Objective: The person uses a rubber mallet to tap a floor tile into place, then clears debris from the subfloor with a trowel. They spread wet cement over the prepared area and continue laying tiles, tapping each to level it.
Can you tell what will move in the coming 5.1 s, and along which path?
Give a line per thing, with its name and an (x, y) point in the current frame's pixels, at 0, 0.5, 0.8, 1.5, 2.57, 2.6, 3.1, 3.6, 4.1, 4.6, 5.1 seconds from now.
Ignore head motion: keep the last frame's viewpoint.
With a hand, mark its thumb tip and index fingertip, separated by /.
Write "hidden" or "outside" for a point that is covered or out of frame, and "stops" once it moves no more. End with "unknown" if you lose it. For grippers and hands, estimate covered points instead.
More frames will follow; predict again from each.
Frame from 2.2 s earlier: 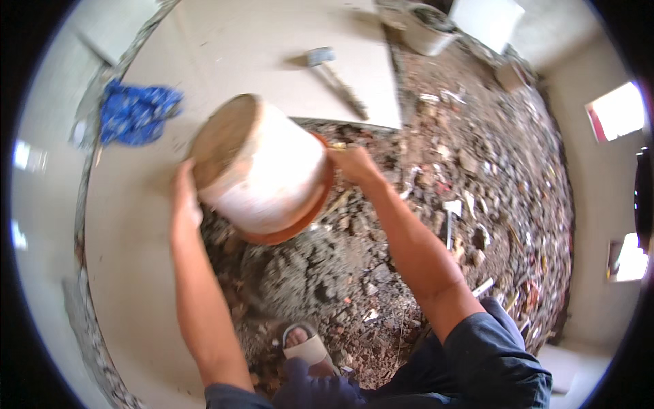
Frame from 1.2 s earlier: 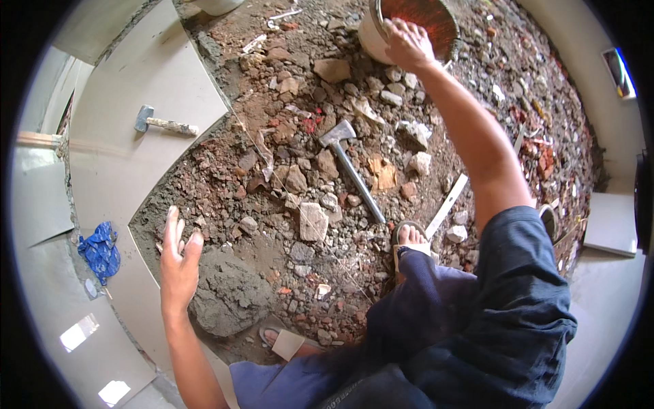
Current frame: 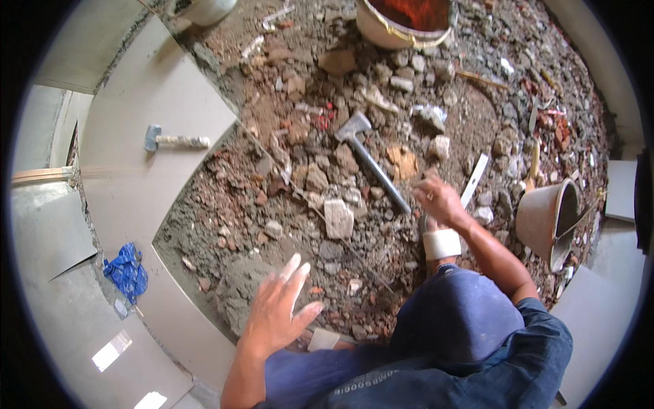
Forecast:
left hand: (319, 307)/(302, 267) (323, 294)/(305, 255) (321, 305)/(313, 260) (339, 366)/(313, 324) outside outside outside outside outside (112, 376)/(131, 382) (44, 169)/(141, 213)
right hand: (417, 195)/(419, 189) (426, 205)/(428, 204) (442, 219)/(443, 217) (466, 179)/(467, 176) (410, 327)/(420, 328) (418, 333)/(429, 336) (544, 359)/(542, 352) (605, 288)/(599, 291) (616, 223)/(612, 239) unknown

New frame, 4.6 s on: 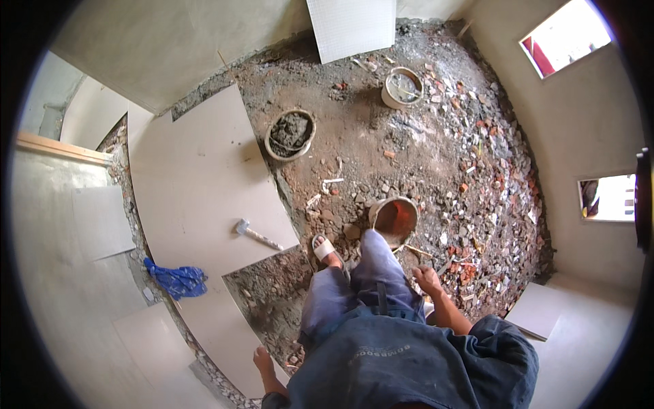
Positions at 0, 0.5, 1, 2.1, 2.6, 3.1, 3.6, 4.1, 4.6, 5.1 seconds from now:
white bucket of wet cement: (290, 135) (290, 135) (290, 135) (290, 135) (290, 135) (289, 137) (301, 156) (352, 269) (374, 322) (368, 318)
left hand: (261, 348)/(266, 349) (323, 320)/(325, 319) (434, 266)/(438, 270) (439, 159)/(437, 160) (474, 155)/(477, 154) (468, 185)/(474, 183) (501, 186)/(503, 185) (504, 190)/(503, 188) (482, 163)/(483, 160) (455, 169)/(453, 161)
right hand: (414, 270)/(415, 271) (412, 187)/(412, 184) (334, 135)/(339, 133) (273, 117)/(276, 112) (279, 139)/(273, 114) (269, 114)/(276, 117) (291, 142)/(300, 138) (337, 263)/(341, 253) (365, 327)/(366, 319) (367, 316)/(364, 309)

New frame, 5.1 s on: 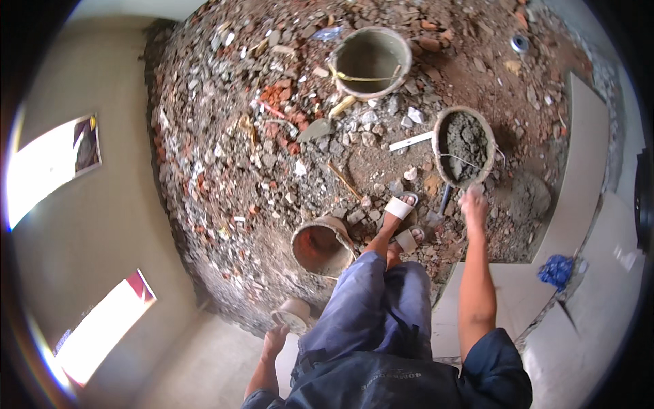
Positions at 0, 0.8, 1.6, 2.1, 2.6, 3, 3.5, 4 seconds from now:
steel trowel with wooden handle: (326, 122) (326, 122) (326, 122) (330, 147) (457, 317) (417, 312) (380, 281) (412, 230)
left hand: (284, 328)/(284, 331) (252, 224)/(242, 214) (257, 220)/(244, 208) (274, 215)/(260, 203) (233, 184)/(222, 173) (310, 83)/(307, 71) outside outside
right hand: (469, 190)/(464, 193) (442, 247)/(444, 251) (334, 131)/(331, 120) (350, 164)/(354, 158) (430, 330)/(435, 330) (395, 312)/(385, 314) (358, 277)/(341, 284) (389, 228)/(393, 236)

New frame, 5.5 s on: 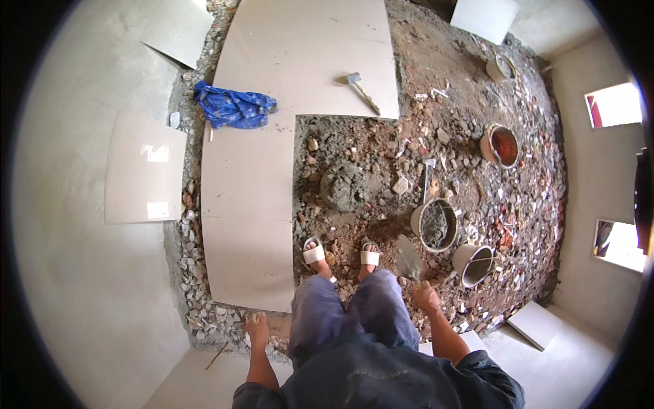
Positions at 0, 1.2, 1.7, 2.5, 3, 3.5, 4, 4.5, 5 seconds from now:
steel trowel with wooden handle: (411, 263) (347, 155) (366, 160) (379, 148) (348, 211) (327, 154) (331, 128) (332, 137) (380, 143)
left hand: (262, 314)/(260, 313) (274, 180)/(262, 177) (272, 181)/(261, 177) unknown
right hand: (414, 292)/(417, 290) (357, 164)/(368, 168) (376, 175)/(382, 176) (384, 163)/(389, 168) (360, 207)/(367, 203) (340, 164)/(349, 164) (340, 141)/(346, 141) (329, 150)/(333, 152) (382, 159)/(386, 157)

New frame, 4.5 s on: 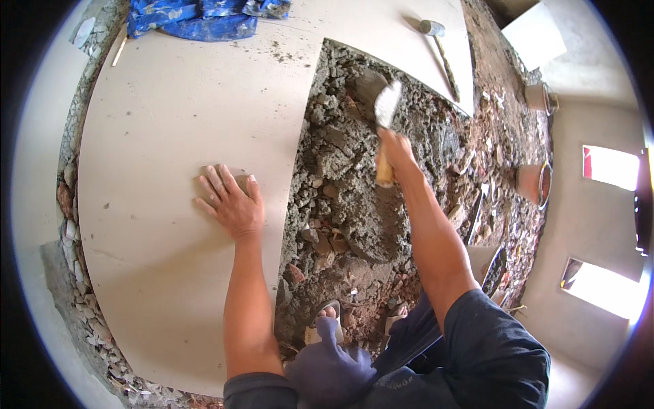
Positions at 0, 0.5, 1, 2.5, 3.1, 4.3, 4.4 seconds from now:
steel trowel with wooden handle: (386, 109) (447, 145) (387, 249) (312, 271) (389, 155) (442, 249) (446, 257)
right hand: (378, 135)/(379, 140) (448, 174)/(452, 171) (406, 289)/(408, 279) (334, 297)/(340, 295) (402, 179)/(406, 185) (448, 277)/(448, 277) (451, 288)/(451, 288)

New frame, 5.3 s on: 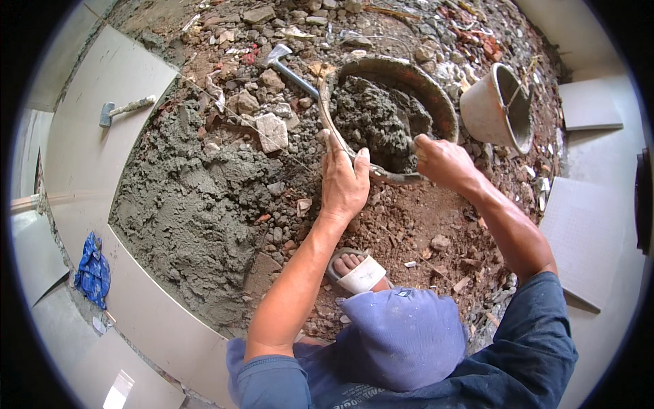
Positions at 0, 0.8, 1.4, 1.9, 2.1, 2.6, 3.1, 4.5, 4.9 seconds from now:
steel trowel with wooden handle: (407, 146) (432, 142) (280, 218) (457, 90) (446, 104) (410, 146) (417, 134) (456, 108) (422, 160)
left hand: (365, 148)/(327, 130) (363, 151)/(323, 137) (379, 237)/(365, 217) (372, 163)/(333, 155) (361, 156)/(341, 147) (361, 155)/(341, 144) (369, 154)/(351, 146) (362, 156)/(346, 145) (366, 156)/(352, 144)
right hand: (426, 156)/(425, 148) (458, 186)/(457, 172) (326, 236)/(331, 240) (473, 173)/(473, 161) (481, 145)/(487, 137) (428, 163)/(431, 152) (450, 161)/(447, 145) (493, 130)/(500, 125) (431, 166)/(436, 160)

